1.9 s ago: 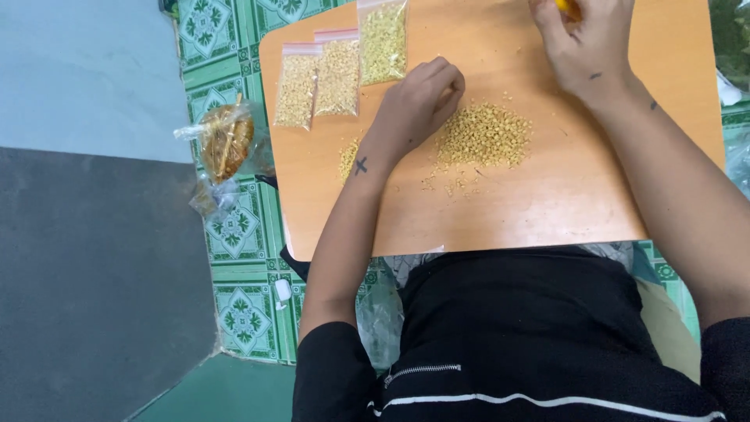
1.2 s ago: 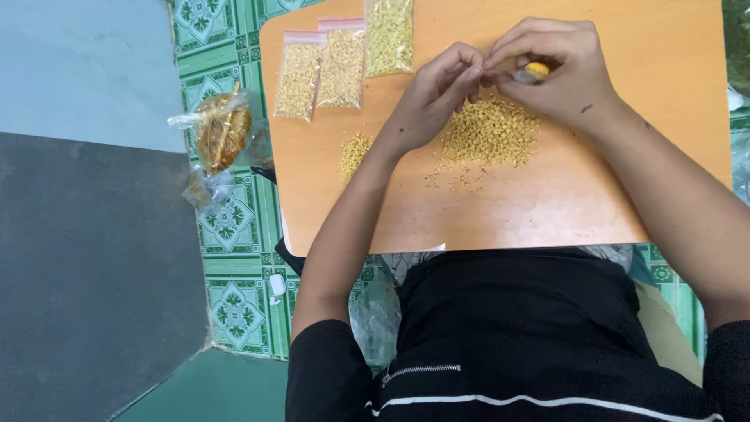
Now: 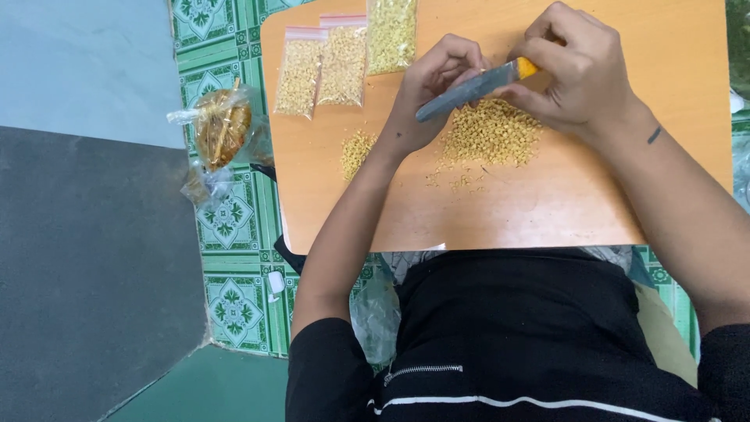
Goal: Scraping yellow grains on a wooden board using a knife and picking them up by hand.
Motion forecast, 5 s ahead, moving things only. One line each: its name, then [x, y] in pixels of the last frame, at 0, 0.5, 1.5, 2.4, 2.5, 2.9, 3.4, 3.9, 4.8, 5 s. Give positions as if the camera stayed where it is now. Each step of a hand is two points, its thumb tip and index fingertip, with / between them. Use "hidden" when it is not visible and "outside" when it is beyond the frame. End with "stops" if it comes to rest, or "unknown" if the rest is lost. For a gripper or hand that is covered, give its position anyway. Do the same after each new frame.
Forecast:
knife with yellow handle: [513, 70] [516, 70] [518, 48] [542, 16] [549, 8] [572, 2] [573, 1] [573, 1] outside outside
left hand: [481, 77]/[482, 69] [482, 80]/[481, 73] [468, 66]/[456, 61] [424, 49]/[423, 40] [411, 58]/[410, 50] [356, 146]/[349, 150] [340, 144]/[335, 151] [389, 139]/[388, 115] [491, 136]/[490, 141] [492, 135]/[491, 133]
right hand: [487, 91]/[516, 55] [488, 92]/[515, 59] [485, 66]/[525, 35] [515, 20]/[545, 9] [521, 11]/outside outside unknown

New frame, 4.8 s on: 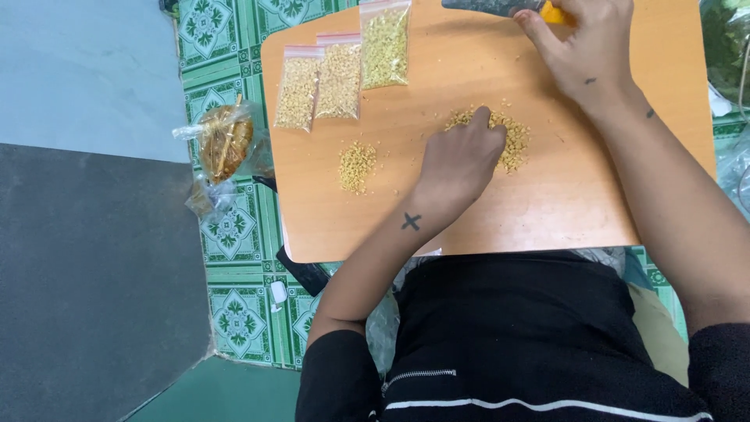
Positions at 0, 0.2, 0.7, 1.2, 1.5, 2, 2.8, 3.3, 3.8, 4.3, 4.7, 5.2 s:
knife with yellow handle: [539, 9] [537, 10] [536, 13] [529, 57] [515, 77] [527, 47] [525, 46] [521, 71] [512, 88] [502, 100] [498, 103] [489, 81]
left hand: [483, 143]/[481, 148] [483, 142]/[482, 140] [472, 135]/[475, 132] [469, 87]/[472, 83] [469, 97]/[470, 95] [332, 160]/[330, 157] [445, 202]/[436, 206] [454, 117]/[459, 121] [461, 99]/[463, 101] [469, 98]/[470, 95] [472, 100]/[472, 98] [470, 89]/[466, 82]
right hand: [517, 10]/[539, 5] [515, 10]/[539, 12] [516, 14]/[539, 10] [488, 83]/[483, 71] [481, 92]/[482, 87] [496, 53]/[500, 56] [502, 52]/[500, 50] [484, 100]/[475, 86] [476, 101]/[474, 92] [477, 105]/[476, 85] [482, 106]/[482, 88] [471, 90]/[493, 70]

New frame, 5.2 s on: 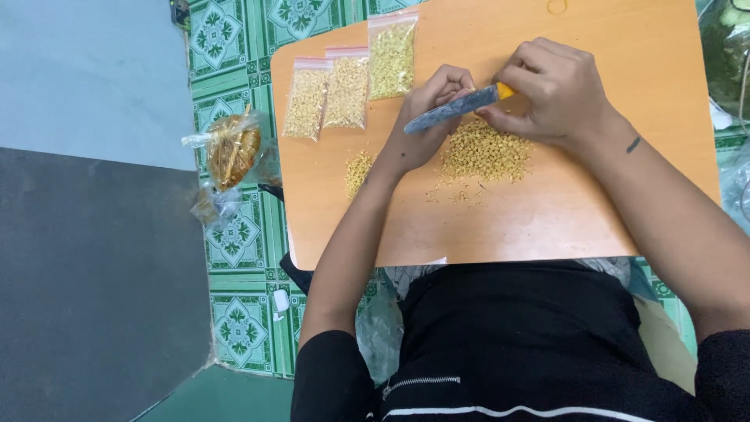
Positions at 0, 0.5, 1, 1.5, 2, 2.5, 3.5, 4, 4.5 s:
knife with yellow handle: [495, 94] [496, 92] [513, 70] [502, 82] [492, 92] [493, 96] [495, 91] stops
left hand: [477, 101]/[473, 94] [472, 101]/[473, 92] [444, 87]/[443, 76] [453, 100]/[458, 82] [470, 104]/[475, 87] [464, 90]/[465, 80] [467, 101]/[470, 90] [478, 119]/[473, 86] [477, 115]/[473, 87]
right hand: [477, 101]/[499, 83] [480, 102]/[500, 81] [492, 77]/[521, 56] [484, 90]/[507, 70] [472, 104]/[497, 83] [472, 107]/[492, 82] [471, 105]/[498, 80] [475, 101]/[500, 77] [477, 98]/[499, 76]

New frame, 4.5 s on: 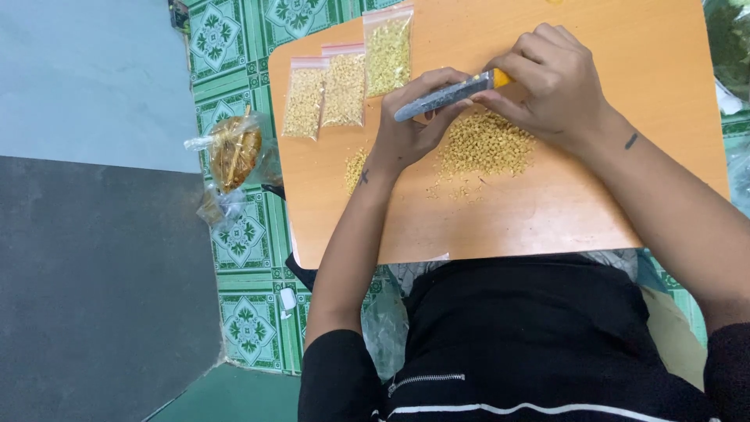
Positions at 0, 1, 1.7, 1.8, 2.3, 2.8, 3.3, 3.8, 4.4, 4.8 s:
knife with yellow handle: [490, 80] [485, 67] [483, 72] [480, 77] [470, 94] [485, 86] [477, 92] [477, 84] [475, 86] [470, 84]
left hand: [470, 109]/[464, 80] [393, 67]/[390, 57] [340, 163]/[333, 160] [345, 143]/[336, 139] [454, 94]/[450, 94] [414, 63]/[419, 43] [454, 93]/[462, 84] [460, 89]/[462, 87] [458, 88]/[464, 85] [449, 81]/[455, 76]
right hand: [470, 91]/[493, 67] [472, 73]/[492, 53] [466, 79]/[486, 62] [464, 85]/[484, 64] [463, 100]/[474, 75] [473, 101]/[483, 76] [481, 92]/[477, 90] [483, 93]/[477, 95] [483, 92]/[479, 94] [484, 87]/[480, 88]

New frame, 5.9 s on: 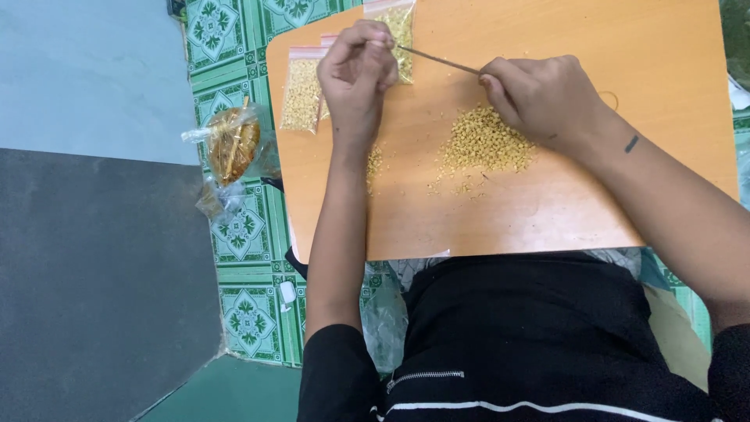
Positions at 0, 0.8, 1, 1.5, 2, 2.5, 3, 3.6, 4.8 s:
knife with yellow handle: [478, 73] [528, 13] [525, 12] [518, 17] [520, 20] [518, 23] [516, 25] [545, 8] [549, 30]
left hand: [383, 45]/[386, 38] [434, 68]/[426, 81] [398, 93]/[395, 96] [352, 166]/[343, 161] [336, 154]/[354, 137] [465, 100]/[472, 99] [473, 89]/[465, 93] [460, 76]/[450, 72] [469, 77]/[458, 77]
right hand: [491, 71]/[493, 83] [536, 16]/[521, 30] [534, 16]/[520, 31] [525, 22]/[513, 38] [523, 23]/[513, 40] [523, 28]/[514, 42] [521, 30]/[512, 44] [554, 13]/[552, 4] outside/[519, 303]

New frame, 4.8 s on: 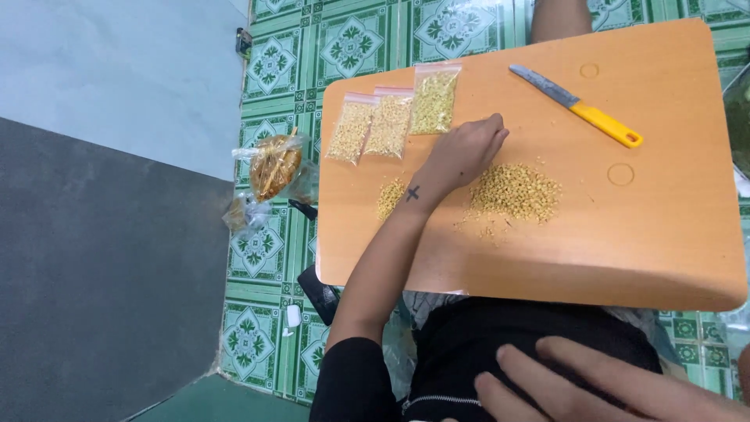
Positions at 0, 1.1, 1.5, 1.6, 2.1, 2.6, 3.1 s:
knife with yellow handle: [575, 105] [566, 102] [520, 123] [519, 125] [551, 131] [401, 166] [408, 152]
left hand: [502, 133]/[491, 131] [502, 125]/[507, 120] [502, 122]/[512, 114] [509, 124]/[516, 117] [515, 138]/[530, 127] [536, 137]/[522, 140] [529, 121]/[532, 128]
right hand: outside/[546, 325] [570, 113]/[568, 80] [534, 130]/[522, 108] [533, 130]/[526, 113] [526, 131]/[535, 126] [413, 163]/[415, 150] [417, 163]/[416, 144]

